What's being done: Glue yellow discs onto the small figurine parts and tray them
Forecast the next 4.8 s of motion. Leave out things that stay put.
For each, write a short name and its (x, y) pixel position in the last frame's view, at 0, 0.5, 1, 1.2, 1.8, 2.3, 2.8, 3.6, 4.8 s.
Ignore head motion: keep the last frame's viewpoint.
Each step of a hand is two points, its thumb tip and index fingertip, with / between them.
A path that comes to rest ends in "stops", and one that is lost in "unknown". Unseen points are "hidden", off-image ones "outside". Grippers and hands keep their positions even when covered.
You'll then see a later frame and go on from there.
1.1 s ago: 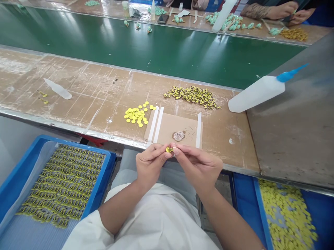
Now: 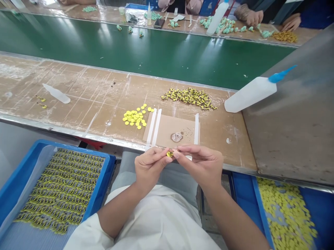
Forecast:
yellow disc: (169, 154) (171, 170) (170, 181) (170, 183) (171, 178) (172, 183) (171, 189) (164, 169) (61, 245)
small black and yellow figurine part: (172, 153) (173, 167) (172, 177) (172, 179) (172, 175) (174, 180) (173, 184) (167, 166) (57, 249)
left hand: (171, 159)/(168, 149) (175, 175)/(169, 160) (173, 191)/(167, 169) (172, 191)/(166, 172) (173, 188)/(166, 171) (175, 197)/(170, 169) (173, 198)/(167, 176) (166, 180)/(155, 156) (65, 244)/(50, 248)
right hand: (175, 153)/(179, 150) (175, 165)/(176, 162) (173, 177)/(173, 172) (172, 177)/(173, 173) (174, 174)/(175, 169) (175, 178)/(175, 173) (175, 185)/(176, 179) (170, 164)/(171, 160) (108, 191)/(119, 178)

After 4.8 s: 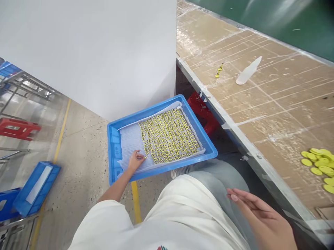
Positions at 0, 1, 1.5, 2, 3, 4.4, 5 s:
left hand: (146, 159)/(140, 151) (173, 143)/(168, 135) unknown
right hand: (231, 197)/(234, 192) (252, 215)/(251, 208) unknown

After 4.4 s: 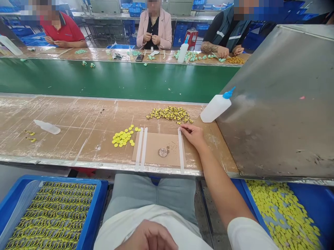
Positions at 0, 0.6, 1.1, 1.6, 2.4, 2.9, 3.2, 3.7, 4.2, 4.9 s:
yellow disc: hidden (142, 179) (143, 151) (141, 150) (140, 150) (148, 161) (150, 166) stops
small black and yellow figurine part: (181, 126) (168, 141) (163, 147) (161, 147) (162, 147) (162, 158) (152, 165) (150, 166) stops
right hand: (180, 128)/(180, 126) (171, 141)/(172, 139) (166, 147)/(165, 146) (165, 147)/(163, 146) (166, 147)/(163, 145) (165, 156)/(167, 152) (158, 165)/(158, 161) (156, 167)/(155, 164) (155, 167)/(153, 165) (154, 168)/(152, 165)

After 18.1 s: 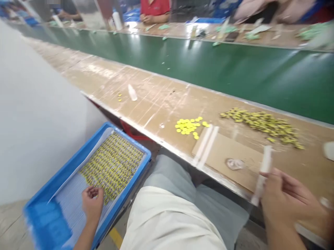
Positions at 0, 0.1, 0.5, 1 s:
left hand: (106, 178)/(103, 176) (118, 166)/(114, 163) (189, 134)/(188, 124) (187, 133)/(182, 124)

